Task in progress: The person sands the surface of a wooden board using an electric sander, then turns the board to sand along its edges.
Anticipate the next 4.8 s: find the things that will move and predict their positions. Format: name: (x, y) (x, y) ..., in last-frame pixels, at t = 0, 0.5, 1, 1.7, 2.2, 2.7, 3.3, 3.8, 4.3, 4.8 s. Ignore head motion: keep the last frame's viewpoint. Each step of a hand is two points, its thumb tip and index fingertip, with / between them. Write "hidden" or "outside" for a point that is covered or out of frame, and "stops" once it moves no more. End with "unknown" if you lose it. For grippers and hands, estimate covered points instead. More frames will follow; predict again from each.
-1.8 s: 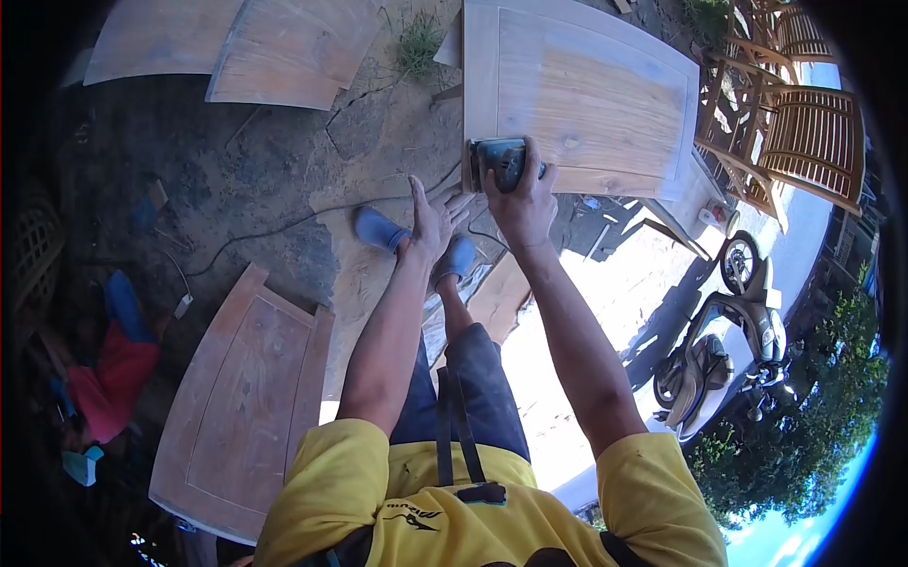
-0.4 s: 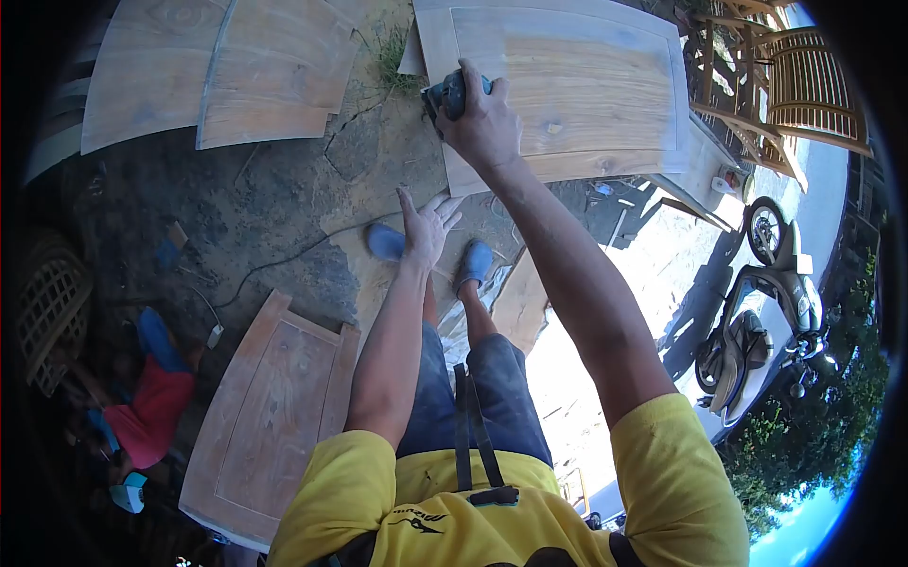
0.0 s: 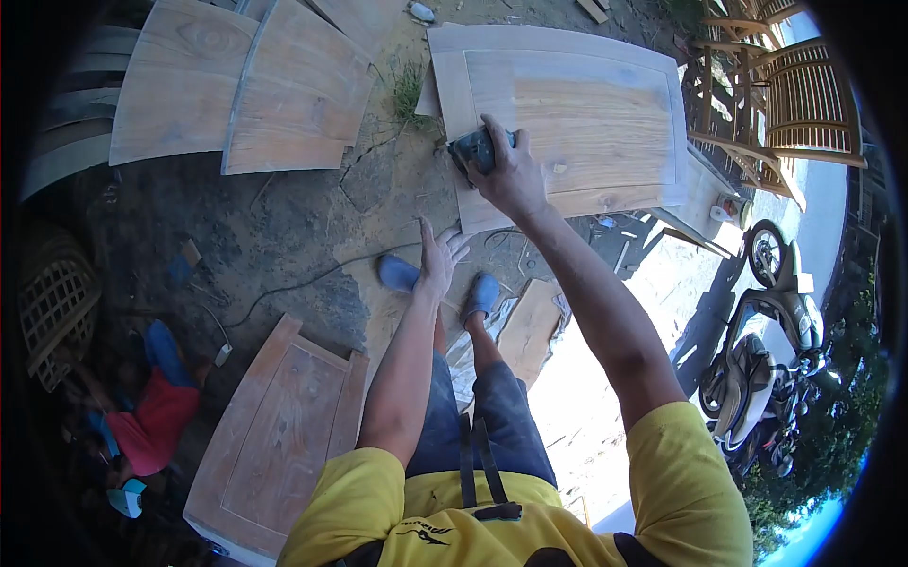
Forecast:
teal electric palm sander: (478, 150) (458, 40) (489, 141) (589, 66) (686, 124) (697, 184) (675, 60) (627, 41) (664, 54) (555, 47)
left hand: (419, 216)/(462, 222) (468, 217)/(468, 222) (474, 226)/(472, 226) (523, 123)/(510, 86) (558, 93)/(549, 60) (557, 94)/(548, 60) unknown
right hand: (472, 165)/(485, 113) (451, 45)/(472, 4) (480, 158)/(500, 107) (582, 73)/(607, 42) (685, 127)/(705, 109) (693, 195)/(714, 174) (674, 60)/(694, 48) (617, 50)/(633, 22) (664, 51)/(687, 41) (549, 51)/(573, 16)

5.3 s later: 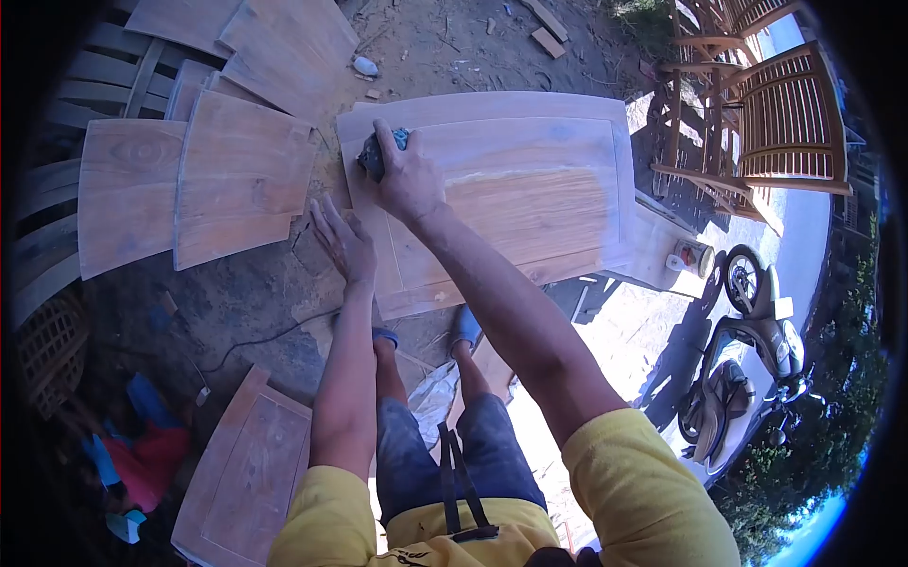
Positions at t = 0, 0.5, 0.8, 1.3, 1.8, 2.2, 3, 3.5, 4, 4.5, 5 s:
teal electric palm sander: (380, 152) (555, 126) (619, 133) (503, 134) (456, 152) (593, 141) (499, 173) (374, 188) (521, 187) (630, 175) (550, 167)
left hand: (352, 213)/(326, 192) (366, 166)/(335, 153) (365, 166)/(334, 152) (357, 169)/(334, 154) (355, 167)/(334, 158) (362, 164)/(333, 156) (389, 184)/(356, 158) (381, 168)/(367, 145) (526, 196)/(530, 168) (638, 189)/(638, 162) (557, 177)/(555, 148)
right hand: (368, 176)/(379, 122) (554, 128)/(582, 93) (620, 128)/(651, 113) (498, 138)/(530, 97) (454, 176)/(461, 121) (593, 141)/(619, 110) (492, 175)/(531, 136) (403, 188)/(409, 157) (625, 235)/(642, 227) (619, 221)/(637, 213) (618, 220)/(636, 211)

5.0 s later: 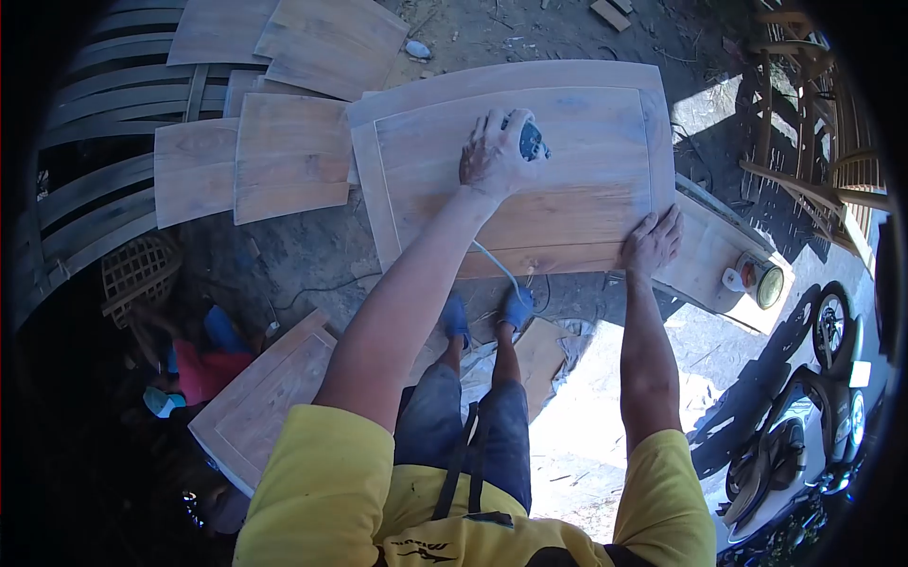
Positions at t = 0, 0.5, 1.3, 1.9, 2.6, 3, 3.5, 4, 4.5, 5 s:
teal electric palm sander: (524, 140) (408, 169) (634, 152) (388, 176) (606, 159) (652, 176) (451, 193) (449, 202) (649, 190) (547, 166)
left hand: (536, 152)/(527, 119) (412, 169)/(401, 144) (645, 171)/(645, 134) (391, 179)/(381, 155) (613, 175)/(616, 140) (664, 194)/(668, 161) (462, 209)/(454, 175) (452, 216)/(448, 185) (656, 206)/(662, 173) (558, 181)/(555, 144)

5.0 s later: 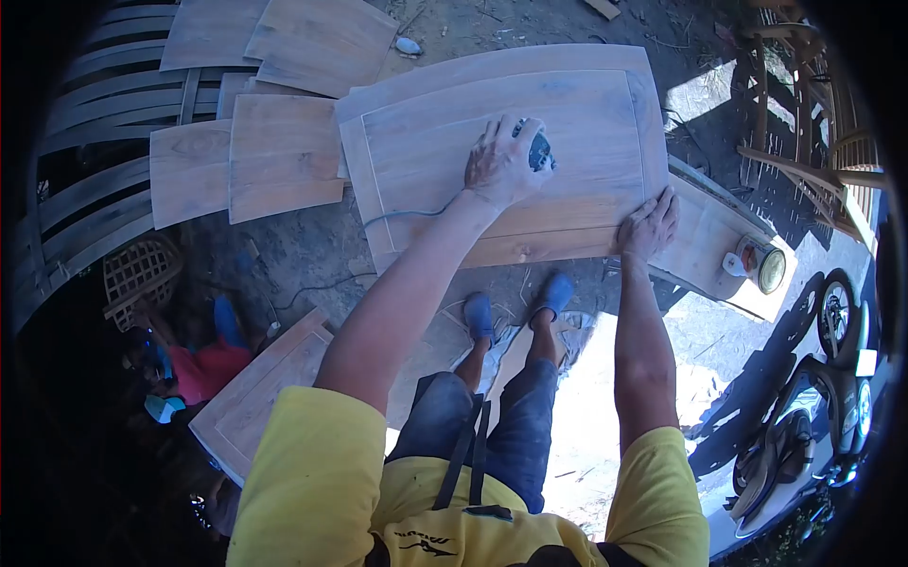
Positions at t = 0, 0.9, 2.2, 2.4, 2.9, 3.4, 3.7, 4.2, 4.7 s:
teal electric palm sander: (531, 149) (584, 129) (474, 76) (392, 102) (563, 66) (618, 120) (579, 101) (521, 114) (355, 169)
left hand: (543, 164)/(538, 127) (592, 144)/(592, 108) (485, 64)/(457, 44) (392, 86)/(363, 78) (577, 59)/(550, 32) (625, 141)/(628, 105) (591, 119)/(585, 84) (537, 131)/(525, 95) (359, 162)/(341, 145)

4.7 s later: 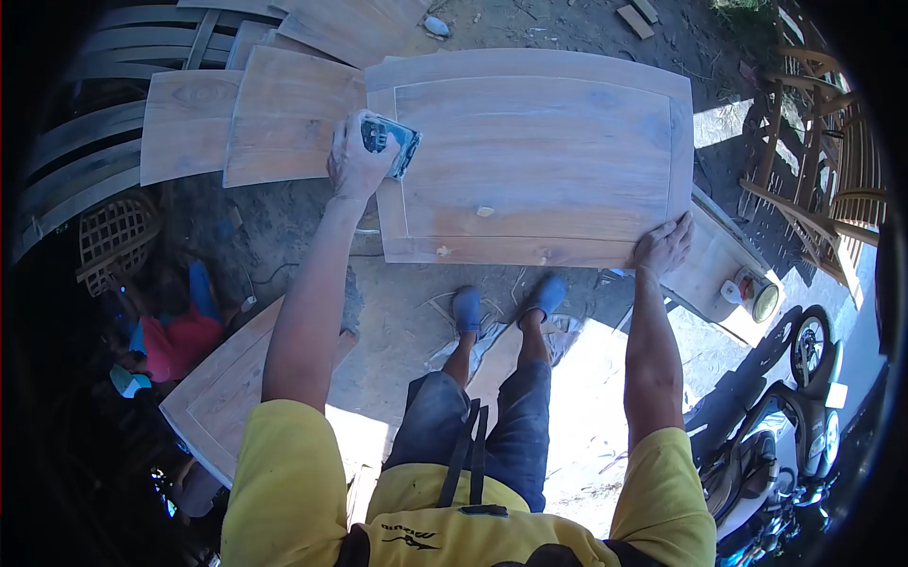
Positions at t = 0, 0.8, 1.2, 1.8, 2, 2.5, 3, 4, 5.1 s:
teal electric palm sander: (387, 143) (663, 152) (697, 173) (587, 195) (498, 192) (608, 255) (618, 246) (619, 221) (651, 254)
left hand: (393, 136)/(376, 114) (680, 165)/(667, 134) (681, 157)/(687, 148) (412, 290)/(406, 276) (398, 233)/(402, 237) (378, 173)/(357, 169) (440, 106)/(422, 73) stops

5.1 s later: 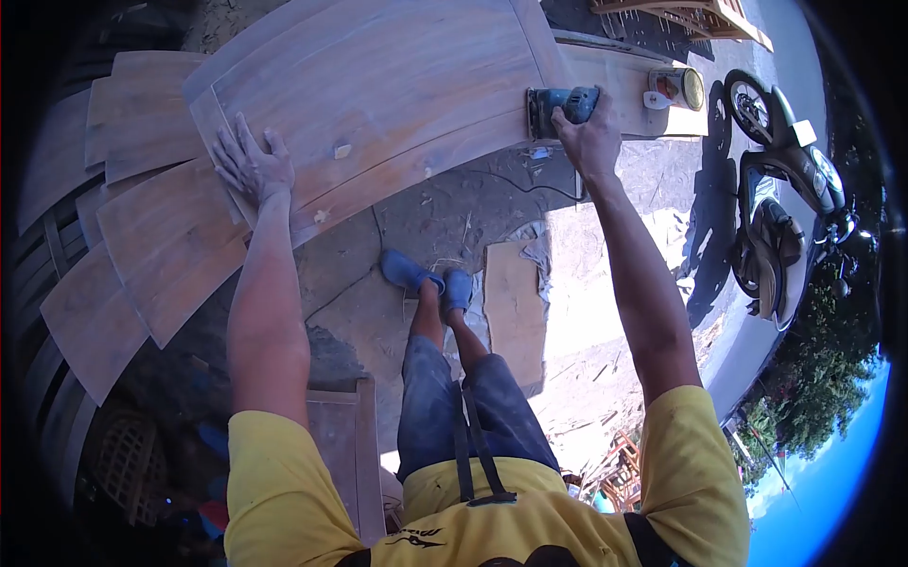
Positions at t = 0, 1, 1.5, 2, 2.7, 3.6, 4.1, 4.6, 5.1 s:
teal electric palm sander: (560, 111) (511, 119) (403, 125) (568, 87) (474, 138) (573, 104) (405, 158) (427, 154) (360, 189)
right hand: (556, 110)/(597, 86) (510, 117)/(557, 86) (392, 150)/(417, 89) (561, 83)/(603, 73) (466, 156)/(504, 108) (571, 104)/(611, 80) (395, 178)/(431, 120) (425, 167)/(462, 116) (382, 209)/(351, 162)

